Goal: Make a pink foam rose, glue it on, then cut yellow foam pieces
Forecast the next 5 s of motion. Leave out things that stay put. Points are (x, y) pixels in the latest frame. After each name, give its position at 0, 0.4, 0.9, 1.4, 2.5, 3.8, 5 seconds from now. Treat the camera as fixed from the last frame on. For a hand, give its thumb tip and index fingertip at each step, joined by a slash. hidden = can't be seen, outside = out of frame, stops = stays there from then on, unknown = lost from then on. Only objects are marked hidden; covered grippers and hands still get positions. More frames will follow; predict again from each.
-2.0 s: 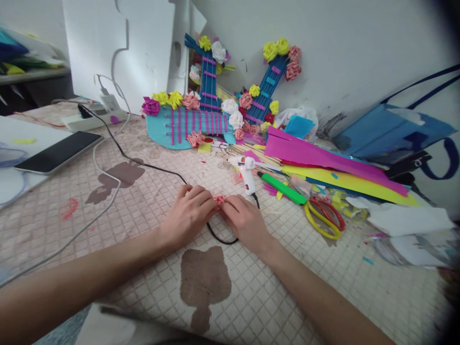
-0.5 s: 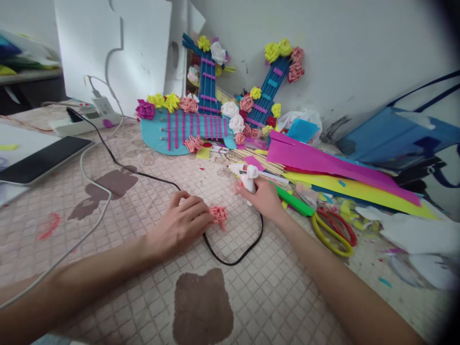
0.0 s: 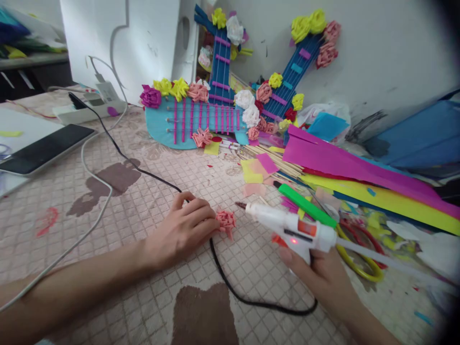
pink foam rose: (226, 221) (226, 218) (225, 218) (225, 219) (228, 216) (231, 208) (230, 208)
white hot glue gun: (293, 230) (277, 247) (272, 245) (272, 245) (279, 244) (260, 176) (250, 173)
left hand: (219, 228)/(220, 228) (218, 228)/(223, 228) (217, 228)/(223, 227) (218, 227)/(223, 227) (224, 225)/(218, 223) (228, 215)/(219, 216) (229, 216)/(219, 214)
right hand: (282, 248)/(276, 248) (273, 267)/(279, 270) (271, 267)/(270, 265) (272, 265)/(271, 265) (274, 260)/(276, 264) (256, 193)/(260, 183) (252, 193)/(252, 185)

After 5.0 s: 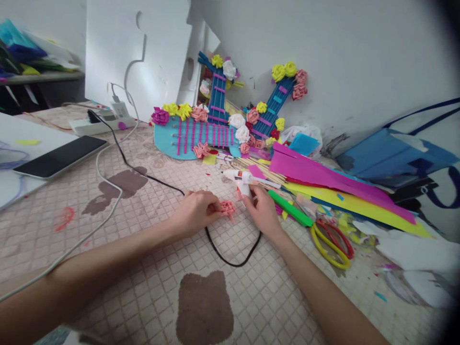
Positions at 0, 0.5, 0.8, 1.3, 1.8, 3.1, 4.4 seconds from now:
wooden skewer: (282, 234) (282, 234) (282, 234) (282, 234) (282, 234) (282, 234) (272, 224)
left hand: (226, 215)/(217, 214) (224, 214)/(217, 214) (225, 215)/(217, 215) (223, 215)/(218, 212) (222, 214)/(222, 203) (222, 215)/(225, 203) (216, 212)/(219, 196)
right hand: (244, 196)/(244, 190) (249, 197)/(250, 187) (252, 202)/(250, 196) (233, 211)/(228, 199) (229, 215)/(228, 201) (229, 215)/(227, 203) (271, 224)/(273, 226)

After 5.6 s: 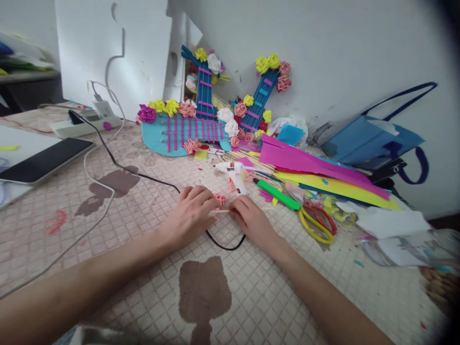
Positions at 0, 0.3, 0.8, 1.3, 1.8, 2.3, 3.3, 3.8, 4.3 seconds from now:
left hand: (215, 215)/(219, 210) (217, 215)/(215, 214) (217, 213)/(211, 217) (218, 214)/(215, 214) (218, 212)/(213, 214) (216, 212)/(214, 214) (218, 212)/(216, 213) (218, 210)/(216, 213) (216, 210)/(212, 211)
right hand: (233, 212)/(229, 214) (232, 212)/(228, 214) (227, 215)/(224, 215) (222, 214)/(221, 216) (222, 214)/(220, 214) (222, 215)/(219, 216) (224, 214)/(220, 216) (223, 214)/(220, 214) (232, 214)/(231, 217)

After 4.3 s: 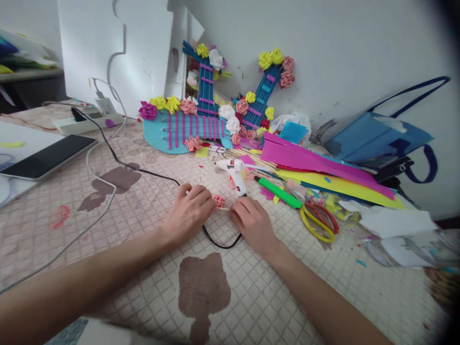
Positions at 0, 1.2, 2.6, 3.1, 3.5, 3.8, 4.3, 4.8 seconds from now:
white hot glue gun: (234, 170) (240, 167) (245, 213) (247, 213) (249, 213) (255, 213) (259, 199) (243, 178)
wooden skewer: (242, 211) hidden (287, 222) stops
left hand: (216, 207)/(213, 208) (205, 206)/(208, 207) (206, 203)/(209, 205) (207, 202)/(209, 204) (208, 201)/(208, 204) stops
right hand: (232, 211)/(231, 215) (235, 180)/(238, 185) (246, 227)/(248, 234) (246, 227)/(251, 231) (248, 227)/(256, 233) (250, 226)/(255, 231) (255, 212)/(252, 209) (241, 185)/(243, 186)

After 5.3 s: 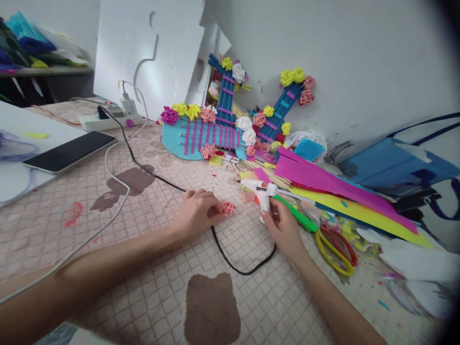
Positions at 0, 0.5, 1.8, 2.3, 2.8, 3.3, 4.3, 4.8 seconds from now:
pink foam rose: (227, 208) (227, 207) (225, 209) (225, 210) (223, 206) (217, 198) (211, 192) (209, 190)
white hot glue gun: (261, 192) (257, 190) (257, 191) (257, 191) (257, 191) (259, 195) (251, 212) (249, 212)
left hand: (224, 215)/(219, 216) (225, 216)/(219, 215) (223, 215)/(225, 199) (224, 217)/(228, 201) (220, 213)/(228, 197) (215, 205)/(223, 186) (210, 198)/(217, 178) (208, 196)/(216, 175)
right hand: (263, 212)/(264, 201) (261, 208)/(265, 198) (229, 217)/(230, 203) (231, 219)/(229, 204) (269, 218)/(272, 220) (255, 210)/(256, 207) (247, 229)/(245, 218) (246, 231)/(244, 217)

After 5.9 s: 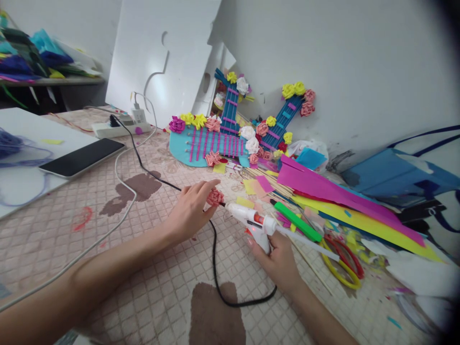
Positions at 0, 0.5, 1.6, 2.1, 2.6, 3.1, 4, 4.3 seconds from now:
pink foam rose: (214, 197) (212, 195) (212, 200) (214, 202) (223, 210) (239, 210) (234, 210) (229, 204)
white hot glue gun: (253, 220) (278, 206) (244, 177) stops
left hand: (214, 204)/(221, 183) (210, 201)/(216, 180) (211, 207)/(218, 184) (212, 208)/(219, 186) (222, 215)/(229, 194) (236, 218)/(245, 194) (232, 217)/(239, 193) (228, 210)/(233, 186)
right hand: (251, 240)/(248, 224) (269, 223)/(267, 218) (244, 189)/(246, 183) (272, 214)/(271, 218) (272, 241)/(278, 254) (268, 247)/(278, 263) (274, 236)/(288, 255) (276, 235)/(279, 245)

